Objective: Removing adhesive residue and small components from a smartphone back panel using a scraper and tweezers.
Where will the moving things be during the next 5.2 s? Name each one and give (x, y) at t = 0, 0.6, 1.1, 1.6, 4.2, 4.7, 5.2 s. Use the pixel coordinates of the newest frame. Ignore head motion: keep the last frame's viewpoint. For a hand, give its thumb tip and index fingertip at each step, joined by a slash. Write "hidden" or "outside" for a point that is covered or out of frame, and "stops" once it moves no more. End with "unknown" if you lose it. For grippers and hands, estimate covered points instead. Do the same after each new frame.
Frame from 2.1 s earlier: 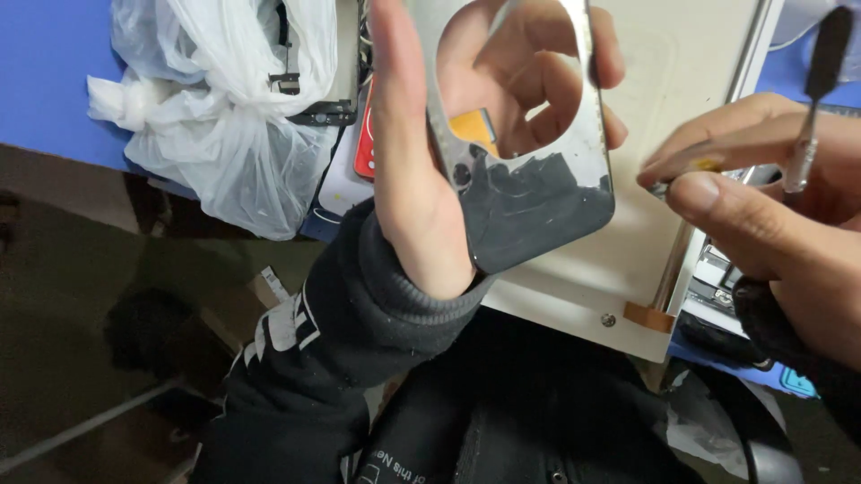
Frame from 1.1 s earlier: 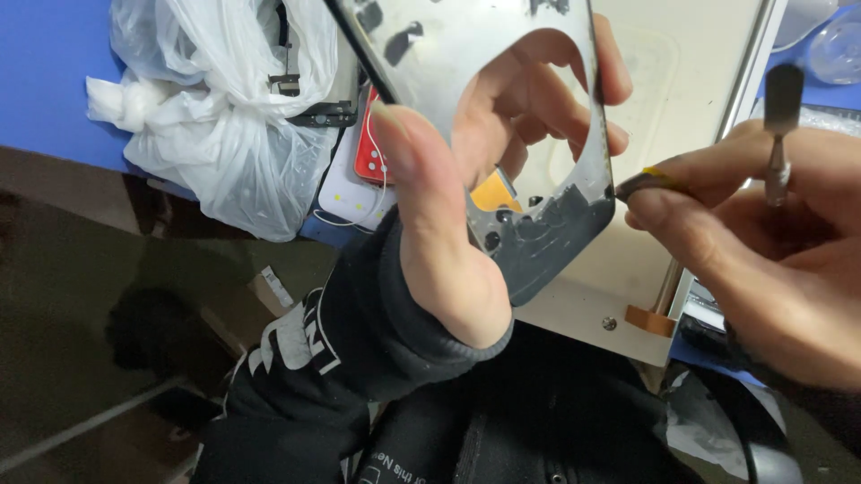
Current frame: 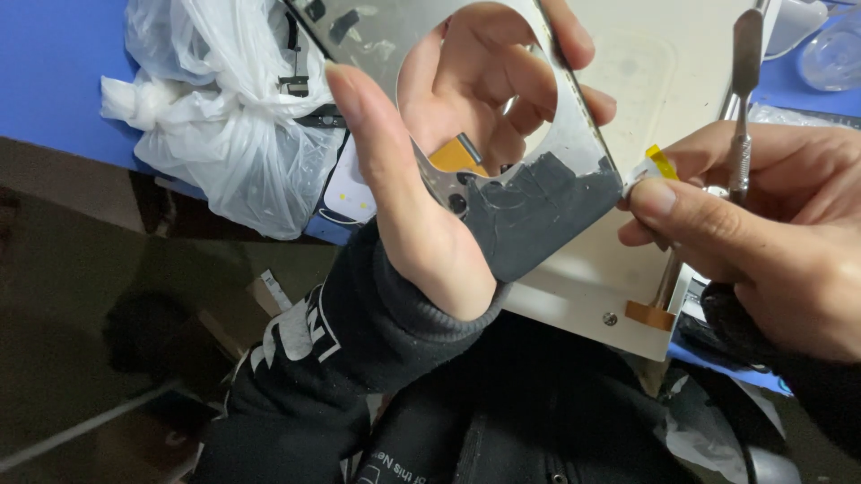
phone back panel with round cutout: (478, 97) (482, 99) (470, 96) (464, 92) hidden (526, 88) (676, 144)
double-ended metal scraper: (741, 151) (723, 147) (722, 144) (718, 141) outside outside outside
small blade with yellow tape: (648, 169) (633, 172) (623, 171) (615, 165) outside hidden hidden
left hand: (377, 145)/(444, 145) (337, 68)/(522, 72) (323, 87)/(516, 70) (320, 87)/(509, 75) unknown
right hand: (651, 192)/(640, 194) (628, 195)/(629, 190) (614, 190)/(623, 187) (610, 184)/(620, 178) outside unknown

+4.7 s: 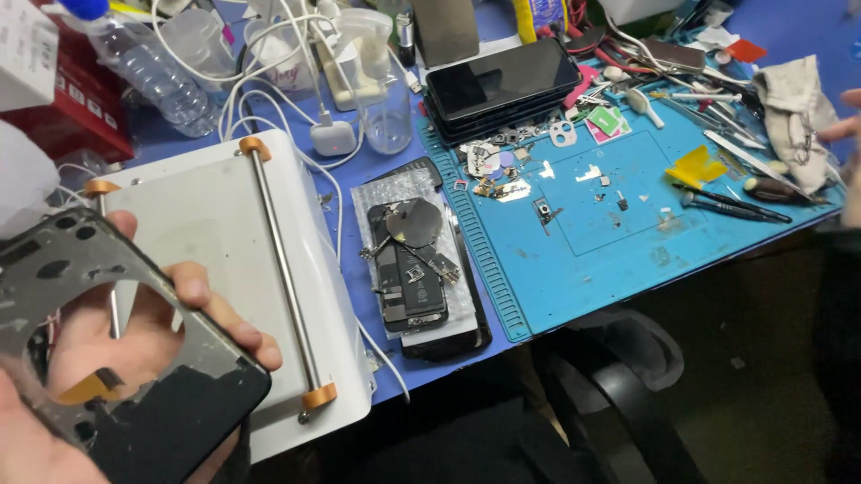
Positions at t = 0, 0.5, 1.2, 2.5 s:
phone back panel with round cutout: (110, 347) (240, 323) (258, 310) (276, 317)
double-ended metal scraper: (718, 200) (577, 271) (507, 314) (482, 359)
left hand: outside/(142, 300) (108, 315)/(275, 261) (112, 302)/(275, 252) (148, 312)/(298, 265)

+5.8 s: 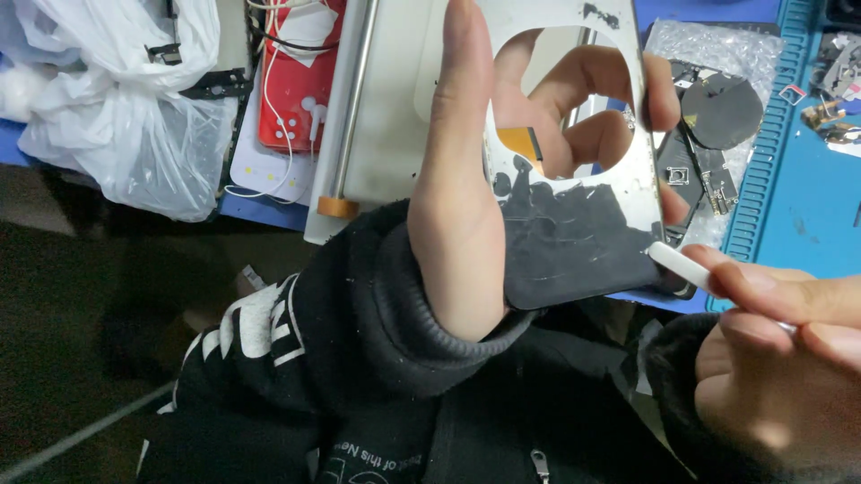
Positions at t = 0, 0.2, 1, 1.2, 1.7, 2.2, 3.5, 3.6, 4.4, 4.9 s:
phone back panel with round cutout: (565, 108) (573, 92) (516, 42) (469, 5) outside (415, 2) (454, 30) (463, 34) (481, 43) (463, 32)
double-ended metal scraper: hidden outside (812, 227) outside (821, 49) (764, 58) (760, 40) (768, 44) (810, 76) (799, 73)
left hand: outside/(624, 37) (406, 27)/(608, 43) outside outside outside outside outside outside outside outside/(532, 30)

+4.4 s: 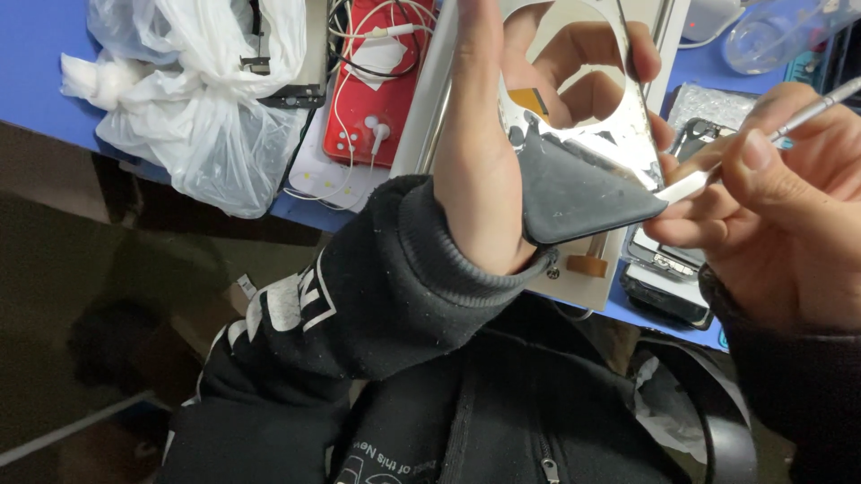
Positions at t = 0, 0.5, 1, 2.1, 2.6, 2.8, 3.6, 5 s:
phone back panel with round cutout: (565, 74) (557, 64) (521, 66) (519, 77) (510, 82) (512, 72) (510, 82) (519, 71)
double-ended metal scraper: (787, 126) (778, 124) (749, 286) (693, 321) (704, 312) (727, 296) (812, 273) (797, 161)
left hand: (456, 4)/(605, 46) outside/(600, 70) outside/(562, 51) (617, 74)/(575, 53) (614, 67)/(566, 54) (615, 53)/(573, 70) (543, 50)/(562, 70) (575, 56)/(586, 78)
right hand: (759, 134)/(743, 168) (739, 132)/(728, 167) (707, 195)/(737, 190) (642, 193)/(677, 215) (650, 166)/(677, 216) (658, 182)/(698, 215) (712, 200)/(752, 183) (767, 162)/(751, 179)

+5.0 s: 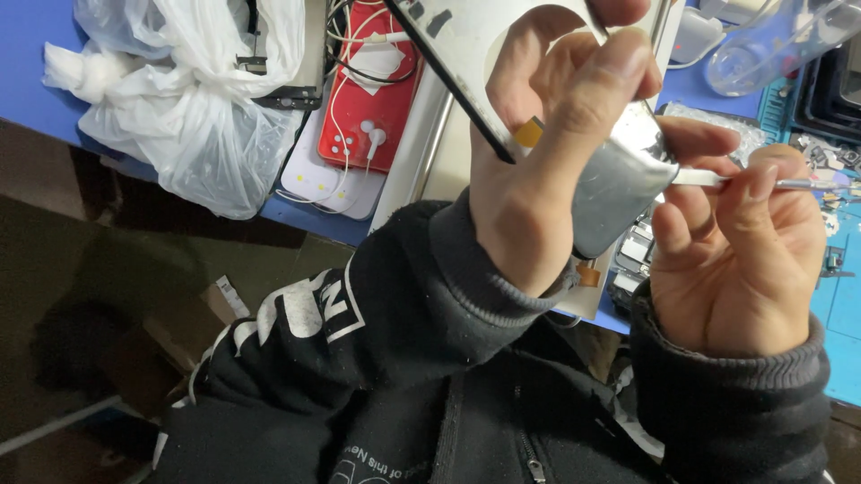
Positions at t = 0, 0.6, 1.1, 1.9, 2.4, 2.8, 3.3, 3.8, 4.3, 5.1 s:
phone back panel with round cutout: (552, 87) (547, 73) (531, 88) (506, 70) (459, 65) (464, 73) (452, 81) (446, 101) (447, 105) (458, 135)
double-ended metal scraper: (794, 184) (787, 181) (794, 204) (664, 350) (622, 336) (594, 354) (616, 372) (636, 373) (637, 378) (645, 404)
left hand: (616, 76)/(615, 98) (596, 89)/(607, 105) (613, 71)/(600, 87) (612, 62)/(567, 75) (579, 41)/(521, 64) (578, 40)/(519, 62) (584, 71)/(536, 63) (609, 84)/(524, 64) (551, 93)/(512, 81) (568, 92)/(531, 109)
right hand: (765, 183)/(749, 199) (763, 177)/(735, 200) (752, 188)/(732, 211) (636, 197)/(669, 253) (573, 198)/(614, 239) (555, 210)/(599, 257) (559, 234)/(599, 264) (566, 234)/(611, 259) (566, 242)/(609, 265) (623, 280)/(645, 307)

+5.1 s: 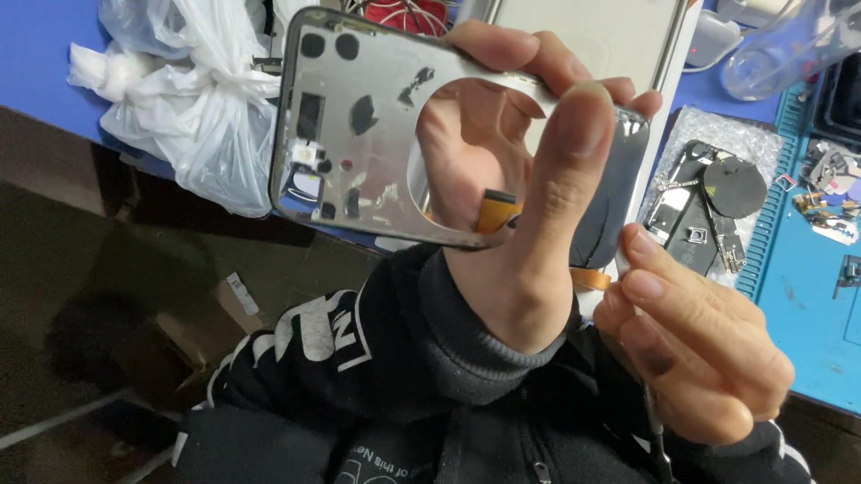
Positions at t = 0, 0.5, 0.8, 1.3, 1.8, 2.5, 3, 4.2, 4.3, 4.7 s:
phone back panel with round cutout: (468, 145) (466, 129) (436, 113) (444, 110) (459, 110) (458, 118) (495, 90) (562, 75) (559, 66) (558, 65)
double-ended metal scraper: (654, 417) (658, 421) (713, 425) (693, 402) (695, 403) (660, 419) (768, 386) (830, 351) (803, 244) (811, 218)
left hand: (583, 105)/(543, 118) (544, 81)/(535, 95) (517, 85)/(513, 93) (551, 119)/(518, 99) (594, 150)/(541, 108) (629, 118)/(528, 87) (633, 184)/(541, 80) (632, 158)/(652, 134) (615, 133)/(654, 150) (589, 124)/(623, 128)
right hand: (634, 289)/(657, 318) (627, 304)/(629, 278) (623, 328)/(677, 324) (601, 295)/(660, 305) (590, 281)/(656, 302) (612, 301)/(629, 273) (729, 292)/(702, 233) (769, 267)/(775, 202) (798, 248)/(788, 199) (798, 225)/(798, 215)

